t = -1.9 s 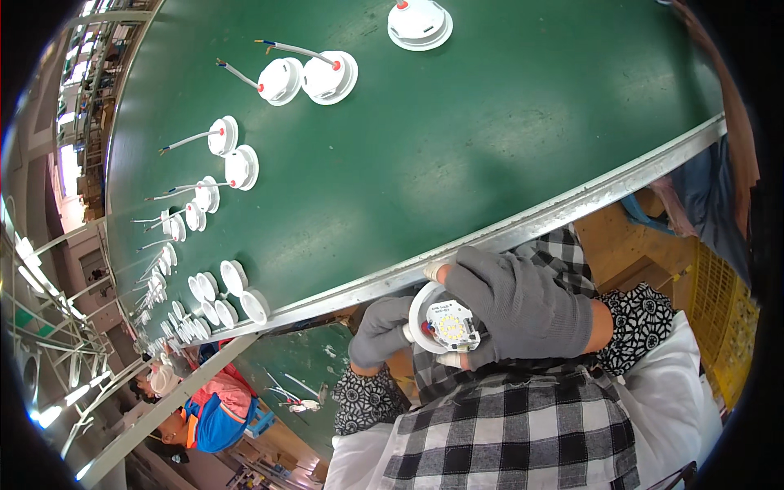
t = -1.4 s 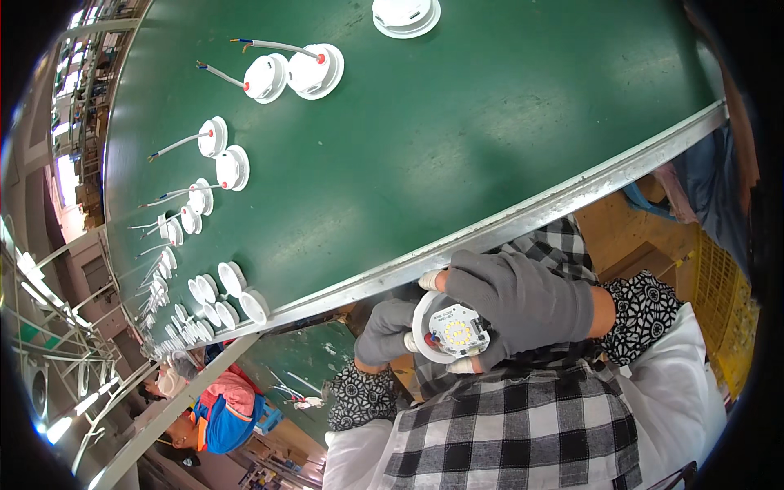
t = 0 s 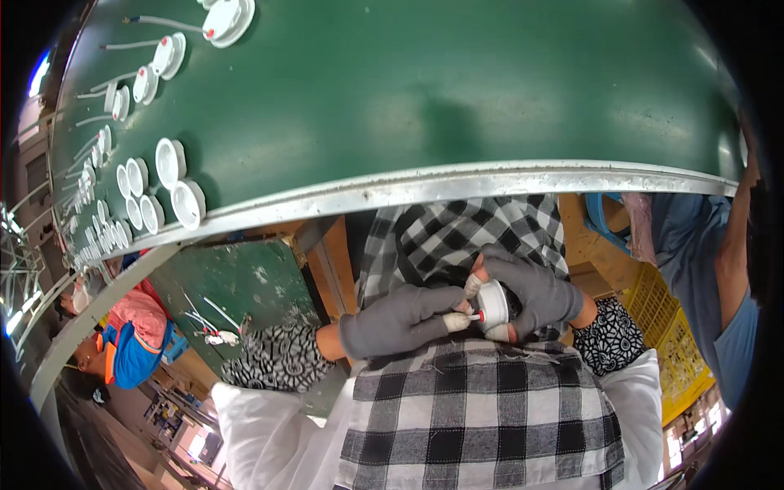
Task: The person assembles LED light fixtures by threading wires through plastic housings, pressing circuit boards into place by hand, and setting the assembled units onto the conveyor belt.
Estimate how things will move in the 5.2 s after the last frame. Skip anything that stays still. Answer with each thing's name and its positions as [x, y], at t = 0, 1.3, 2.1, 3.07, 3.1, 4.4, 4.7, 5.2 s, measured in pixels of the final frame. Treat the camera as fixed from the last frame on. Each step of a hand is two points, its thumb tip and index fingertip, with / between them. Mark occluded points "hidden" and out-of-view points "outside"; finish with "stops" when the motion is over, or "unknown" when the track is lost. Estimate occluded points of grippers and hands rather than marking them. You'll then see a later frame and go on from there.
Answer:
white round lamp housing: [494, 306] [488, 313] [472, 296] [463, 280] [462, 276] [558, 285] [633, 73] [636, 11]
LED circuit board with cable: [475, 317] [462, 315] [454, 295] [442, 277] [439, 273] hidden hidden hidden
left hand: [459, 332]/[459, 310] [458, 367]/[469, 261] [461, 288]/[469, 268] [456, 342]/[455, 243] [455, 339]/[451, 239] [493, 343]/[476, 221] [320, 219]/[264, 187] [222, 304]/[217, 311]
right hand: [491, 339]/[472, 284] [500, 335]/[483, 325] [478, 318]/[469, 261] [461, 291]/[444, 266] [463, 291]/[447, 264] [539, 251]/[521, 224] [642, 97]/[642, 71] [639, 105]/[640, 71]

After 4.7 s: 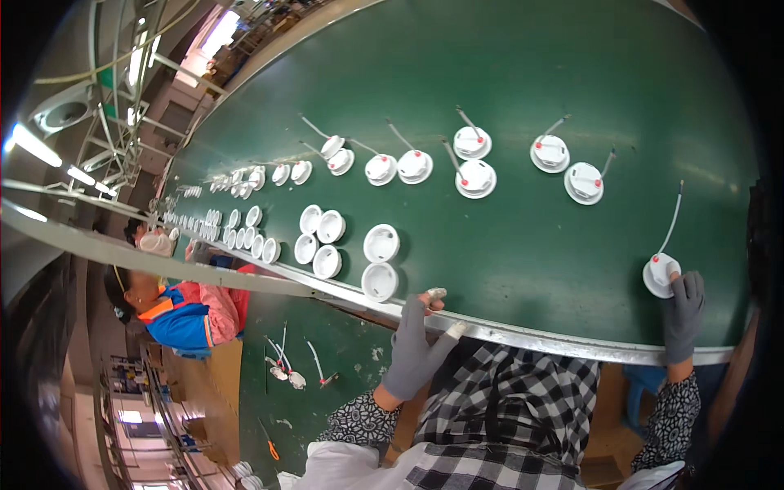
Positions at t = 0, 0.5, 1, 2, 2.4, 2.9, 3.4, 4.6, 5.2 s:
white round lamp housing: [662, 276] [670, 229] [670, 229] [670, 229] [670, 229] [670, 229] [670, 229] hidden hidden
white round lamp housing: [381, 243] [381, 243] [381, 243] [381, 243] [381, 243] [381, 243] [381, 243] [585, 334] [500, 332]
LED circuit board with cable: [330, 380] [330, 380] [337, 364] [543, 352] [550, 366] [561, 363] [589, 347] [637, 334] [636, 374]
left hand: [458, 327]/[435, 294] [313, 350]/[302, 352] [342, 360]/[335, 359] [516, 379]/[522, 366] [529, 387]/[534, 379] [514, 383]/[512, 380] [482, 382]/[481, 371] [563, 348]/[566, 309] [524, 363]/[507, 303]
right hand: [672, 292]/[674, 272] [665, 299]/[671, 272] [563, 347]/[560, 334] [546, 348]/[531, 358] [550, 360]/[536, 368] [565, 359]/[553, 369] [591, 349]/[582, 363] [617, 334]/[625, 326] [632, 375]/[620, 373]

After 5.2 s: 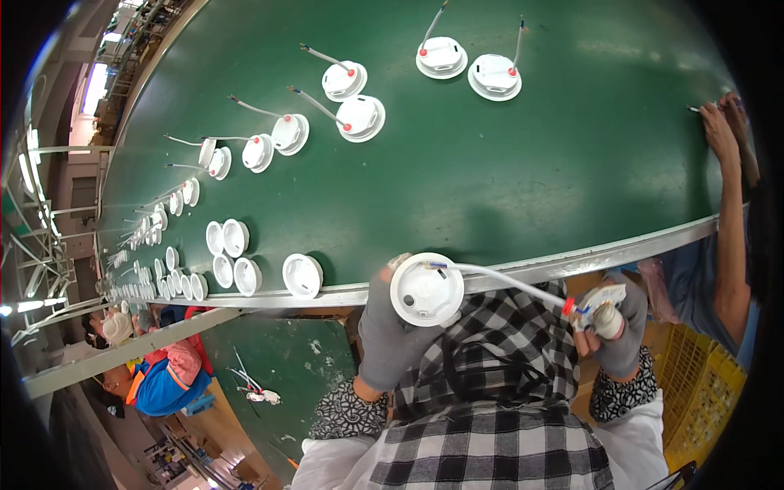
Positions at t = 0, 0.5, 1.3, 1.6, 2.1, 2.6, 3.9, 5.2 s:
white round lamp housing: [426, 289] [418, 292] [430, 315] [431, 321] [433, 330] [423, 351] [480, 377] [444, 379]
LED circuit board with cable: [601, 304] [539, 330] [448, 328] [445, 326] [446, 332] [440, 352] [470, 384] [443, 380]
left hand: [461, 318]/[413, 263] [441, 308]/[388, 268] [447, 333]/[401, 288] [452, 334]/[410, 292] [443, 333]/[420, 295] [408, 354]/[409, 329] [461, 390]/[463, 386] [444, 427]/[450, 348]
right hand: [596, 308]/[580, 305] [530, 344]/[523, 335] [465, 342]/[460, 308] [459, 341]/[455, 307] [446, 358]/[459, 282] [447, 370]/[462, 317] [484, 403]/[471, 357] [475, 394]/[466, 385]

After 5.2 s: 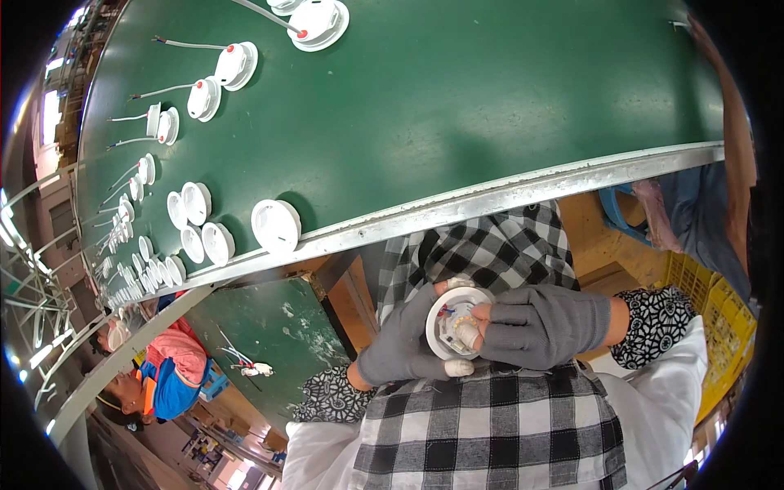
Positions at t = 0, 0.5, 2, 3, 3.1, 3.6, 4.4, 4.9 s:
white round lamp housing: [459, 323] [454, 320] [439, 308] [431, 306] [429, 305] [424, 309] [439, 305] [570, 56]
LED circuit board with cable: [458, 326] [452, 323] [437, 305] [428, 302] [426, 301] [422, 305] [436, 299] hidden
left hand: [468, 383]/[460, 285] [463, 370]/[457, 276] [458, 359]/[443, 266] [463, 335]/[423, 266] [462, 335]/[422, 265] [458, 343]/[418, 267] [473, 330]/[432, 265] [346, 280]/[305, 261]
right hand: [499, 339]/[488, 330] [495, 340]/[476, 328] [440, 305]/[432, 291] [438, 311]/[426, 286] [439, 311]/[426, 285] [436, 314]/[428, 291] [441, 295]/[435, 280] [608, 68]/[592, 40]

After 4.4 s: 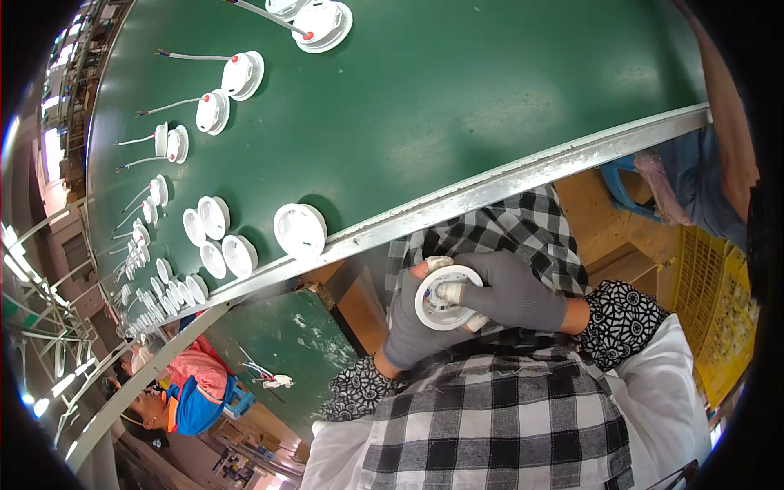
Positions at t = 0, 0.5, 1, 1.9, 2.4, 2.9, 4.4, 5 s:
white round lamp housing: [448, 299] [540, 51] outside stops
white round lamp housing: [300, 230] [300, 230] [300, 230] [300, 230] [300, 230] [300, 230] [320, 217] [457, 243]
LED circuit board with cable: hidden [238, 411] [256, 368] [384, 297] [462, 273] [465, 266] [540, 140] [438, 149]
left hand: [486, 321]/[440, 264] [362, 286]/[323, 272] [259, 356]/[252, 358] [371, 354]/[369, 346] [442, 291]/[466, 287] [454, 309]/[466, 298] [309, 210]/[304, 192] [456, 292]/[424, 197]
right hand: [450, 291]/[445, 278] [583, 54]/[563, 30] [582, 53]/[571, 19] [433, 250]/[402, 276] [468, 258]/[448, 255] [466, 275]/[461, 285] [557, 126]/[544, 165] [484, 153]/[480, 135]

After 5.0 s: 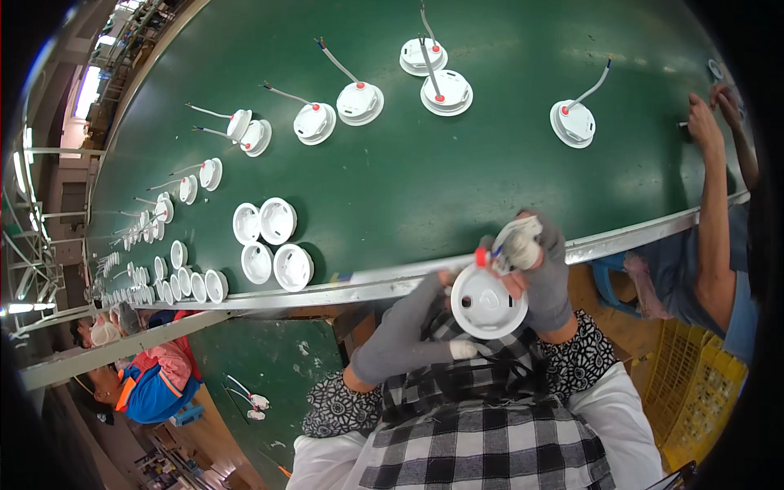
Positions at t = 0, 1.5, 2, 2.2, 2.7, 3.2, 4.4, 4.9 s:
white round lamp housing: [489, 300] [427, 322] [422, 323] [414, 320] [421, 337] [442, 343] [455, 361] [436, 379]
LED circuit board with cable: [517, 243] [441, 331] [429, 336] [422, 326] [426, 342] [455, 342] hidden [434, 380]
left hand: [472, 339]/[460, 265] [443, 349]/[406, 297] [444, 349]/[409, 296] [439, 343]/[401, 295] [404, 353]/[399, 315] [418, 371]/[422, 351] [456, 386]/[441, 333] [434, 427]/[442, 347]
right hand: [516, 243]/[515, 230] [454, 342]/[450, 319] [444, 350]/[447, 321] [435, 351]/[443, 284] [430, 373]/[445, 285] [448, 396]/[441, 307] [437, 376]/[447, 330] [467, 394]/[458, 388]

